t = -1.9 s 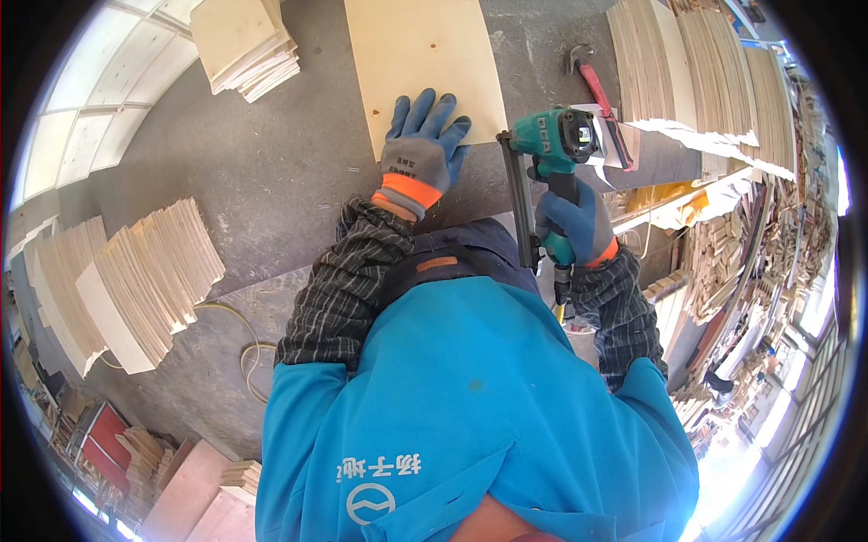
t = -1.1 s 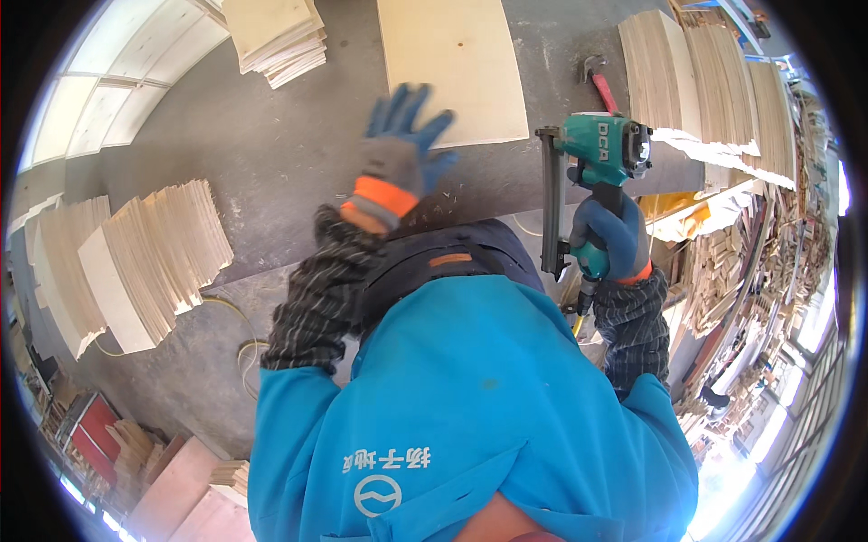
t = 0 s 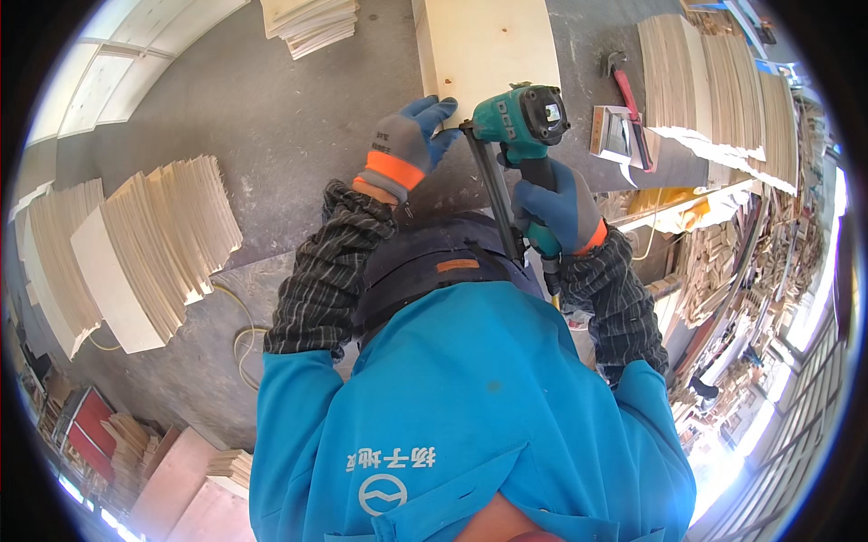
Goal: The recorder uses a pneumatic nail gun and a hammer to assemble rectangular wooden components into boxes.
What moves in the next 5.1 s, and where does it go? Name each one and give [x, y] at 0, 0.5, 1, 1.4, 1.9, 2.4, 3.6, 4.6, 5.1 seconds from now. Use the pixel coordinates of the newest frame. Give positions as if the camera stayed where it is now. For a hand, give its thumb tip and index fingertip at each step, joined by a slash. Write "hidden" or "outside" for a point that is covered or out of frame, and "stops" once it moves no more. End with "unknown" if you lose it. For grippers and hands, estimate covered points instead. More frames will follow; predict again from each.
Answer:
teal pneumatic nail gun: [522, 149] [520, 147] [544, 153] [547, 154] [572, 158] [567, 157] [590, 162] [569, 159] [552, 159]
right hand: [523, 188]/[515, 181] [521, 184]/[513, 178] [547, 188]/[529, 171] [551, 188]/[534, 165] [573, 187]/[554, 167] [568, 187]/[550, 167] [588, 185]/[569, 180] [569, 193]/[550, 167] [551, 191]/[534, 166]

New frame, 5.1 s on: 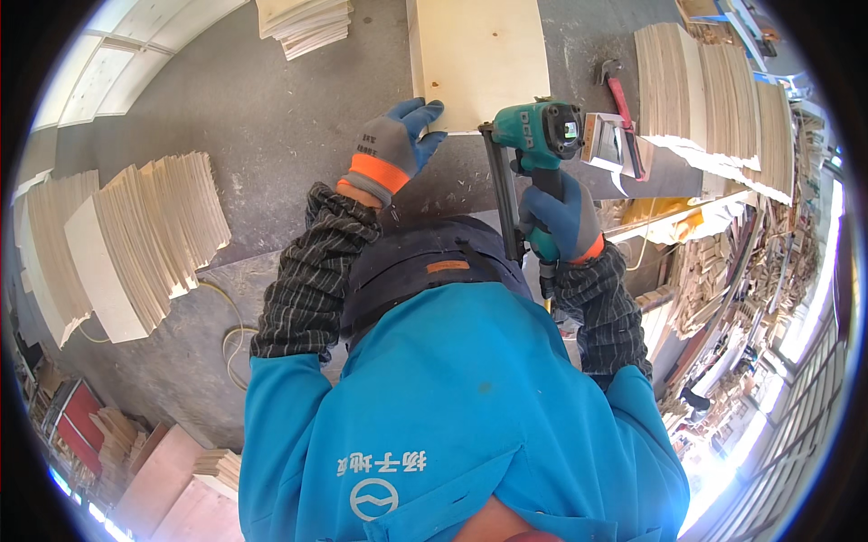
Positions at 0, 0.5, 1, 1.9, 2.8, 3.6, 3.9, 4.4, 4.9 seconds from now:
light plywood box: [479, 58] [480, 56] [482, 52] [471, 47] [530, 107] [510, 102] stops
teal pneumatic nail gun: [537, 163] [534, 166] [536, 167] [563, 141] [553, 195] stops
left hand: [440, 133]/[439, 106] [440, 133]/[439, 107] [441, 129]/[440, 104] [413, 95]/[394, 85] [402, 106]/[453, 103] [427, 113]/[473, 103] [427, 118]/[471, 108] [428, 118]/[474, 111] [432, 122]/[472, 108]
right hand: [535, 195]/[520, 171] [532, 196]/[520, 173] [529, 195]/[518, 171] [544, 160]/[571, 140] [620, 137]/[629, 122] [550, 93]/[579, 46] [583, 87]/[603, 47] [579, 94]/[602, 36] [605, 77]/[602, 31]

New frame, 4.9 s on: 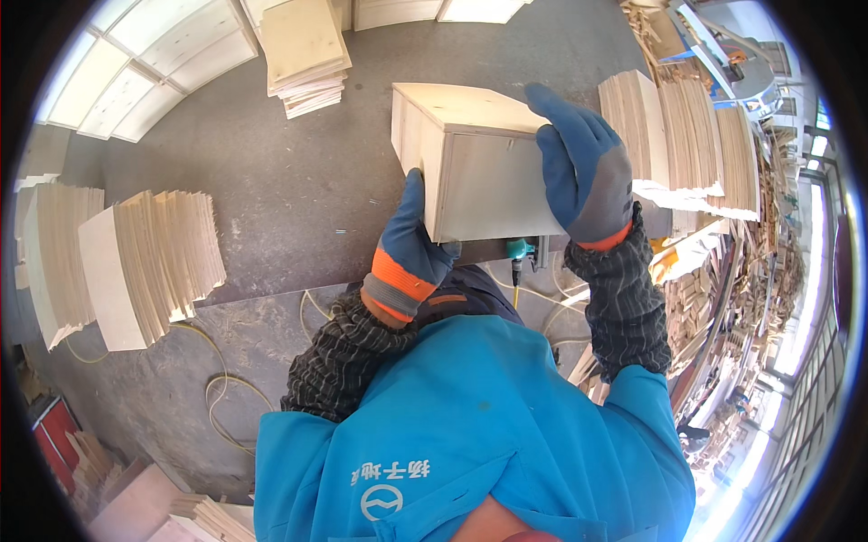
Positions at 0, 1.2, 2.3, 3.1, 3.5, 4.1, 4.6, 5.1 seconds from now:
light plywood box: [475, 163] [489, 182] [442, 139] [448, 151] stops
red-handled claw hammer: [587, 153] [587, 153] [587, 140] [528, 91] [548, 103] [487, 154] [487, 118] [497, 166]
left hand: [410, 182]/[444, 170] [430, 231]/[419, 193] [318, 106]/[306, 90] [352, 105]/[372, 99] [354, 104]/[374, 101] stops
right hand: [544, 134]/[540, 95] [654, 132]/[662, 107] [589, 147]/[596, 145] [568, 139]/[545, 104] [576, 141]/[551, 90] [535, 185]/[500, 115] [535, 158]/[500, 95] [540, 176]/[507, 115]

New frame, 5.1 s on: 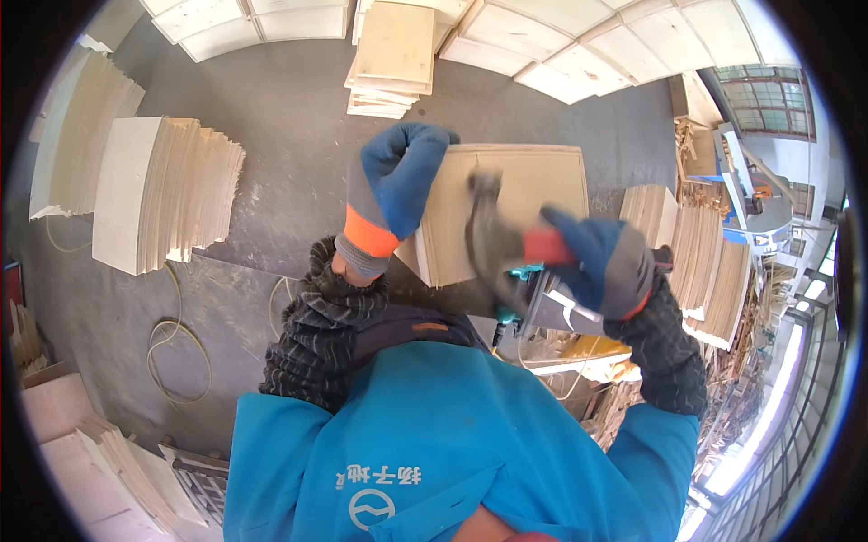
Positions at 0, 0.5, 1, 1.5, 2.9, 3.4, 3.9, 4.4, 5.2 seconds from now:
light plywood box: [496, 213] [494, 211] [491, 215] [489, 236] stops
red-handled claw hammer: [532, 245] [607, 175] [591, 203] [587, 184] [639, 203] [550, 182] [643, 189] [558, 184] [551, 191]
left hand: [437, 136]/[452, 141] [433, 137]/[451, 142] [441, 134]/[458, 140] [461, 149]/[475, 154] [459, 152]/[474, 161] stops
right hand: [560, 263]/[556, 205] [634, 207]/[583, 208] [591, 250]/[565, 236] [584, 238]/[560, 238] [641, 254]/[618, 261] [563, 240]/[543, 247] [641, 240]/[617, 252] [565, 236]/[546, 250] [561, 251]/[542, 257]

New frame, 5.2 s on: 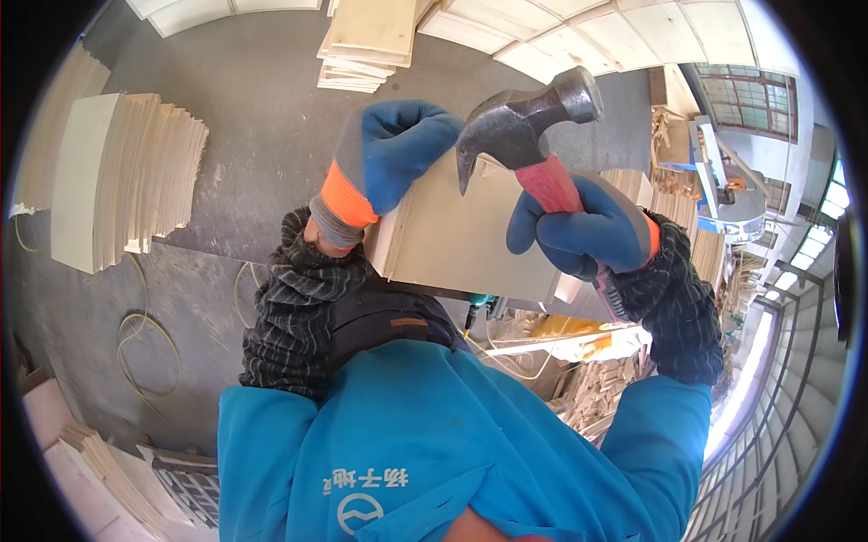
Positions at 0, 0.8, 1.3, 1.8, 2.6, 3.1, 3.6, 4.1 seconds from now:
red-handled claw hammer: [542, 173] [563, 165] [559, 181] [583, 176] [654, 216] [510, 287] [522, 252] [526, 240]
right hand: [555, 238]/[531, 243] [579, 220]/[559, 230] [566, 236]/[547, 249] [582, 229]/[560, 237] [613, 249]/[619, 216] [524, 302]/[528, 233] [516, 280]/[541, 243] [522, 272]/[551, 253]

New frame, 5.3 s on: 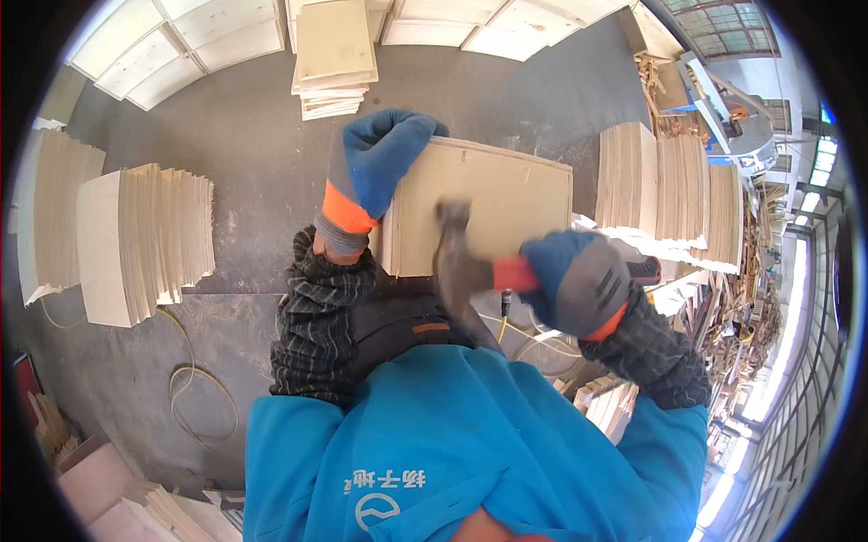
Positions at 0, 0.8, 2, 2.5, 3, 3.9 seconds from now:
light plywood box: [475, 210] [475, 207] [478, 247] [478, 273] [477, 236] [475, 207]
red-handled claw hammer: [502, 274] [513, 232] [622, 248] [613, 280] [499, 294] [522, 224]
left hand: [421, 124]/[438, 131] [420, 131]/[435, 137] [412, 170]/[433, 175] [416, 227]/[434, 225] [424, 159]/[439, 156] [431, 135]/[444, 140]
right hand: [529, 276]/[544, 259] [530, 248]/[549, 228] [601, 270]/[593, 243] [591, 300]/[587, 267] [523, 315]/[528, 267] [529, 251]/[542, 207]

